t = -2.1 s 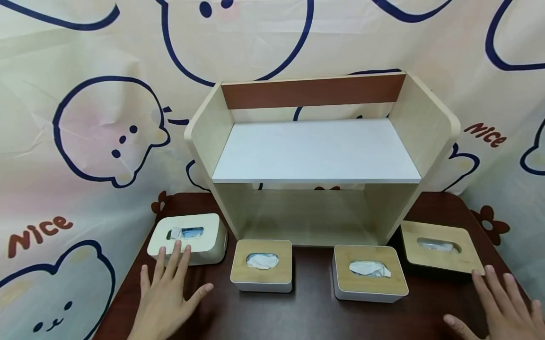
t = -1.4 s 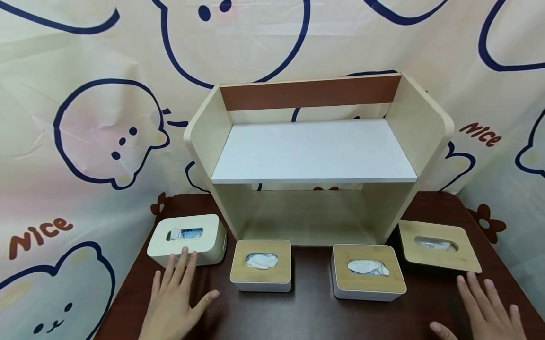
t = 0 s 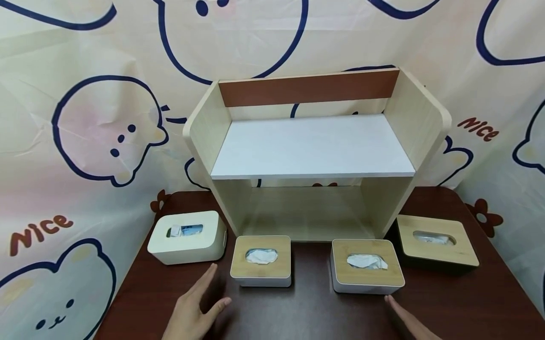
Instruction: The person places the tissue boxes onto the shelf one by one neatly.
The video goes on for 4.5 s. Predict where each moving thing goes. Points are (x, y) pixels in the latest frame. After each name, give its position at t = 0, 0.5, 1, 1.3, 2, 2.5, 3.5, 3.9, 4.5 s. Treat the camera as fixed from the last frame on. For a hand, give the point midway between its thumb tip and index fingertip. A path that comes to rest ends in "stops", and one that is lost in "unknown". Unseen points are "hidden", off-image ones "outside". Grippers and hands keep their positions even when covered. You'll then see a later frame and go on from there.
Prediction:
small white tissue box with wooden lid: (261, 260) (261, 260) (261, 260) (261, 260) (261, 260) (262, 261) (267, 253) (271, 238) (272, 226)
left hand: (218, 281) (221, 281) (223, 278) (224, 277) (229, 269) (232, 270) (237, 260) (242, 247) (245, 234)

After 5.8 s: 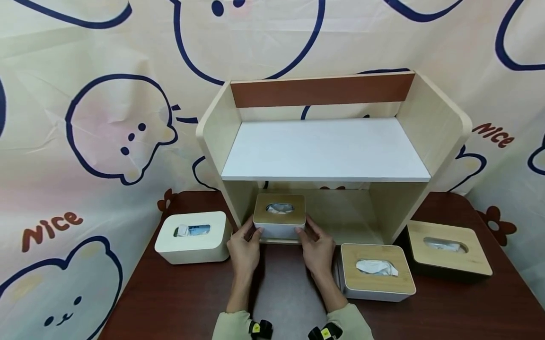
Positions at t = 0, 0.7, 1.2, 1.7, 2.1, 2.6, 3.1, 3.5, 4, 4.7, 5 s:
left hand: (253, 221) (253, 222) (253, 223) (254, 222) (274, 232) (301, 248) (325, 259) (338, 266) (341, 270) (345, 275) (345, 276)
right hand: (296, 221) (296, 221) (298, 221) (304, 223) (313, 238) (333, 255) (383, 261) (414, 266) (409, 274) (399, 281) (398, 282)

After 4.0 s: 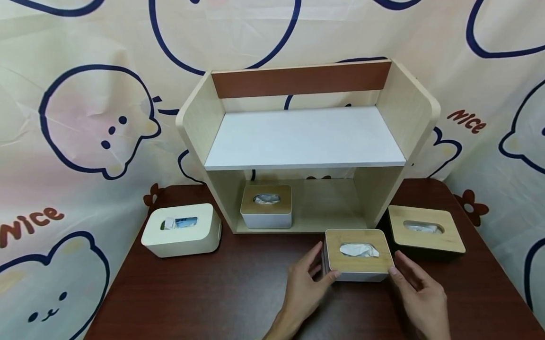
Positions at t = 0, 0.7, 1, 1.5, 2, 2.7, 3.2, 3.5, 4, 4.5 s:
wider white tissue box with wooden lid: (359, 254) (360, 254) (360, 254) (359, 254) (359, 254) (347, 244) (334, 225) (331, 214) (332, 204) (333, 205)
left hand: (325, 256) (329, 260) (329, 261) (328, 262) (328, 262) (317, 249) (305, 229) (303, 218) (305, 209) (305, 211)
right hand: (389, 257) (381, 263) (380, 265) (380, 266) (379, 266) (366, 253) (354, 233) (351, 222) (351, 212) (351, 213)

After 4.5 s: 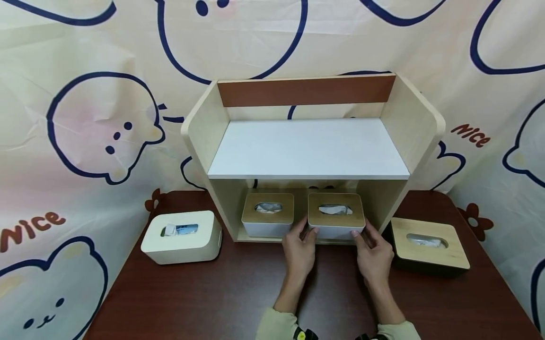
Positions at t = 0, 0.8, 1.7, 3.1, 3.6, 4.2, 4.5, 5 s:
left hand: (307, 221) (305, 221) (303, 224) (220, 266) (168, 273) (142, 258) (145, 249) (146, 248)
right hand: (353, 224) (351, 225) (351, 227) (279, 255) (244, 254) (215, 254) (211, 247) (205, 242)

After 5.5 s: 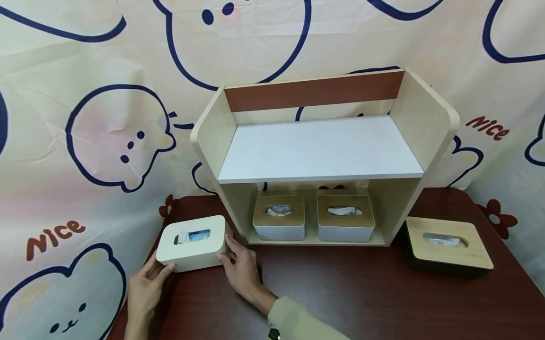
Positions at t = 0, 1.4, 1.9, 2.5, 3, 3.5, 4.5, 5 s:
cream rounded tissue box: (193, 243) (193, 259) (209, 256) (246, 245) (266, 229) (271, 203) (273, 154) (271, 139)
left hand: (160, 255) (152, 272) (162, 269) (198, 258) (215, 241) (215, 214) (221, 160) (224, 143)
right hand: (217, 244) (227, 257) (248, 257) (285, 252) (310, 239) (323, 214) (322, 158) (315, 139)

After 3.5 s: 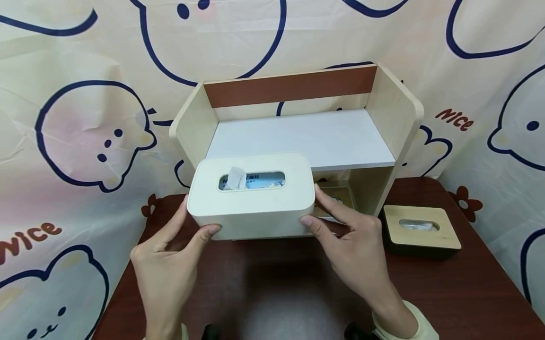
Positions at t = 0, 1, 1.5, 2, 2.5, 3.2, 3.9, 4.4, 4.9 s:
cream rounded tissue box: (252, 194) (252, 147) (251, 133) stops
left hand: (197, 208) (201, 153) (204, 137) (204, 133) (206, 132) (207, 134) (207, 135) (207, 163) (229, 197)
right hand: (302, 203) (300, 150) (293, 132) (288, 127) (287, 126) (287, 126) (287, 128) (301, 145) (323, 180)

